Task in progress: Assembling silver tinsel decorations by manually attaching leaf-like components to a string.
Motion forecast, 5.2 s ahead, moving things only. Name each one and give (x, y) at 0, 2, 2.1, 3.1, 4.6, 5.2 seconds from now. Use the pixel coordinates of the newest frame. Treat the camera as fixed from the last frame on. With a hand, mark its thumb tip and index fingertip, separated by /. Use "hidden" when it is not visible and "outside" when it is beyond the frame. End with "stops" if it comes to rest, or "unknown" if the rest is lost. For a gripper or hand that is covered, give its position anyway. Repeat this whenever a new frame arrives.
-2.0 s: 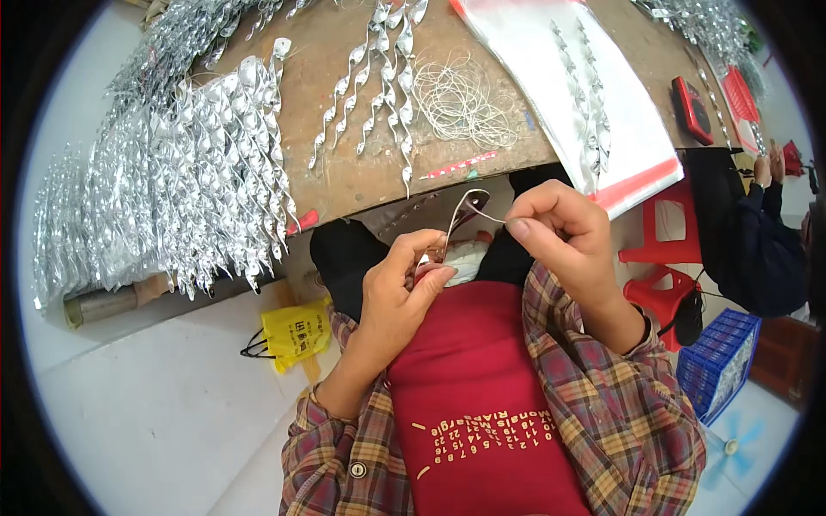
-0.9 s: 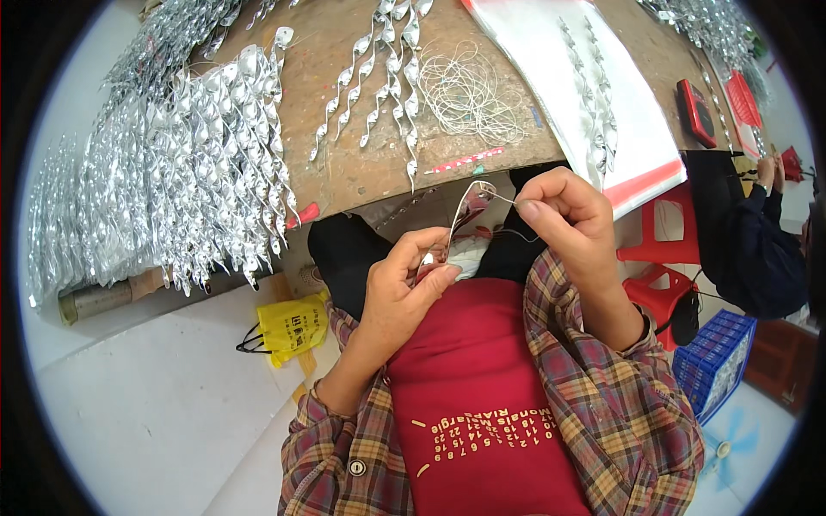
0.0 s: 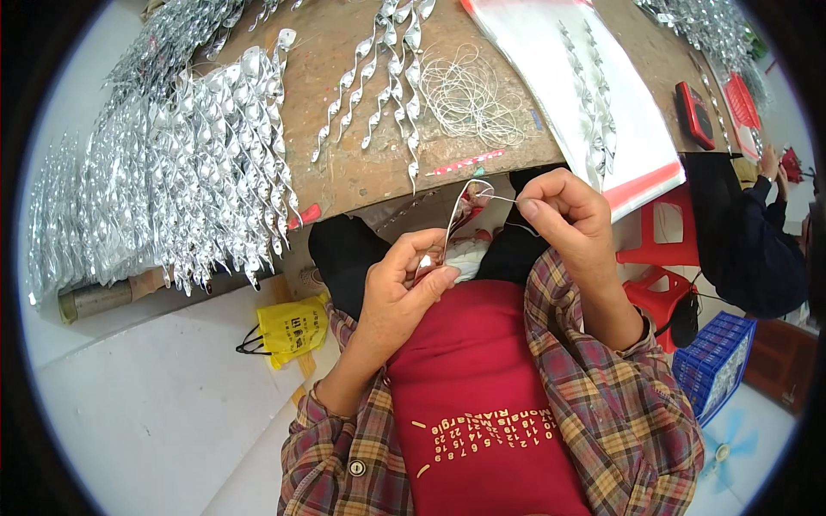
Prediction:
silver twisted spiral rod: (438, 253) (480, 223) (495, 221) (436, 283) (359, 284) (363, 281)
short thin white string: (510, 200) (507, 221) (518, 218) (486, 228) (455, 233) (464, 237)
left hand: (451, 271)/(444, 238) (475, 235)/(486, 222) (478, 226)/(493, 209) (444, 288)/(451, 276) (453, 243)/(458, 235) (455, 247)/(456, 244)
right hand: (527, 206)/(524, 204) (531, 210)/(514, 215) (543, 199)/(527, 207) (510, 191)/(496, 201) (474, 239)/(474, 235) (474, 238)/(474, 231)

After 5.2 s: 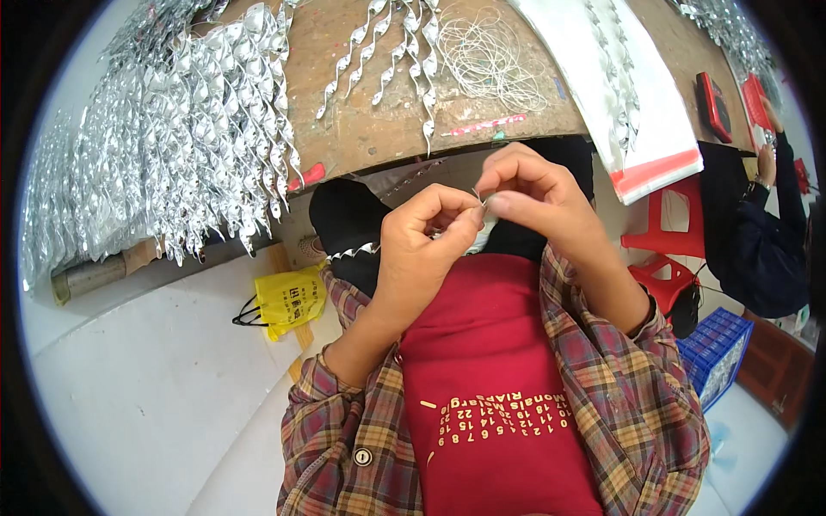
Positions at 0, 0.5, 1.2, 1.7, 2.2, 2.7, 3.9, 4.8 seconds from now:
silver twisted spiral rod: (369, 248) (362, 253) (362, 252) (361, 249) (360, 250) (363, 249) (362, 239) (508, 226)
short thin white string: (481, 203) (479, 204) (478, 205) (490, 199) (485, 206) (488, 205) (478, 203) (615, 156)
left hand: (471, 213)/(472, 211) (469, 207)/(474, 206) (468, 209)/(469, 208) (473, 213)/(476, 205) (468, 210)/(472, 208) (471, 212)/(475, 209) (469, 211)/(472, 207) (453, 284)/(457, 253)
right hand: (494, 203)/(493, 196) (495, 209)/(493, 199) (495, 211)/(493, 200) (516, 198)/(512, 188) (526, 189)/(521, 178) (510, 211)/(507, 202) (490, 206)/(490, 197) (655, 112)/(646, 106)

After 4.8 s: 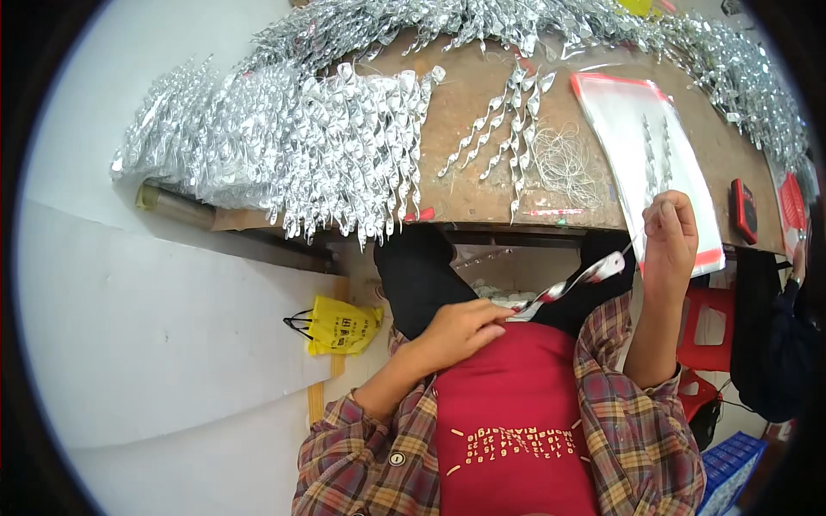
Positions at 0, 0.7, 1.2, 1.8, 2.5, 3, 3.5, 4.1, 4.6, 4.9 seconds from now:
silver twisted spiral rod: (555, 293) (584, 281) (594, 276) (454, 156) (427, 133) stops
silver twisted spiral rod: (475, 128) (475, 128) (475, 128) (475, 128) (475, 128) (475, 128) (475, 128) (511, 79) (518, 176) (522, 228)
short thin white string: (636, 239) (683, 232) (683, 256) hidden hidden hidden hidden hidden hidden hidden
short thin white string: hidden hidden hidden hidden hidden hidden hidden hidden (574, 197) (582, 215)
left hand: (503, 328)/(513, 304) (578, 320)/(594, 276) (608, 290)/(615, 253) (452, 213)/(443, 196) (471, 180)/(467, 162) (500, 104)/(489, 93) (498, 77)/(486, 86) (501, 77)/(487, 65) (533, 140)/(525, 131) (561, 240)/(560, 230)
right hand: (667, 205)/(661, 201) (702, 234)/(691, 230) (730, 231)/(729, 239) (672, 165)/(662, 146) (563, 202)/(559, 194) (579, 220)/(576, 210) (600, 251)/(596, 241) (597, 212)/(598, 210) (581, 202)/(586, 203) (587, 221)/(582, 223)

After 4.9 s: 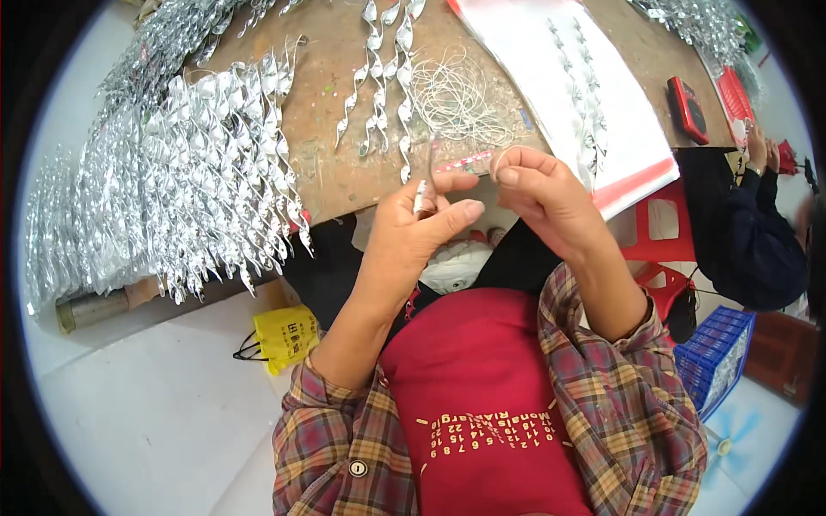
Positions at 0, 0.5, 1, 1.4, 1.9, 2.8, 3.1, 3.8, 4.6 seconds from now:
silver twisted spiral rod: (418, 206) (405, 220) (394, 215) (413, 212) (442, 224) (452, 247) (453, 254) (426, 292) (457, 287)
short thin white string: (496, 165) (470, 191) (472, 211) (474, 217) (500, 212) (494, 209) (484, 196) (512, 257) (526, 302)
left hand: (474, 207)/(470, 191) (462, 220)/(455, 208) (447, 213)/(445, 214) (456, 222)/(453, 223) (449, 248)/(445, 205) (472, 276)/(461, 210) (477, 282)/(471, 217) (467, 234)/(470, 239) (484, 303)/(486, 275)
right hand: (504, 173)/(498, 175) (482, 210)/(484, 207) (497, 214)/(496, 209) (474, 230)/(462, 202) (517, 221)/(514, 215) (511, 217)/(508, 211) (506, 217)/(505, 208) (519, 270)/(512, 261) (542, 294)/(529, 284)

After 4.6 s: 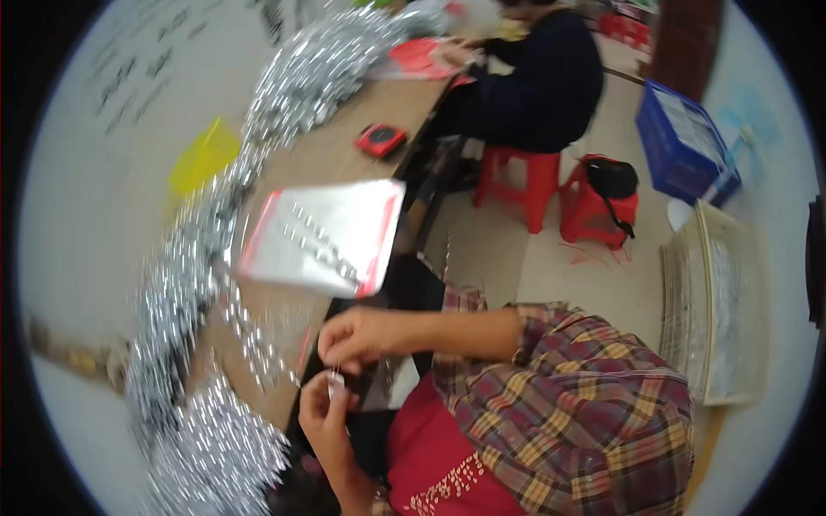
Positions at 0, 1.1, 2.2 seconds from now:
silver twisted spiral rod: (338, 393) (339, 403) (321, 440)
left hand: (341, 389)/(333, 376) (353, 399)/(346, 388) (329, 379)/(333, 374)

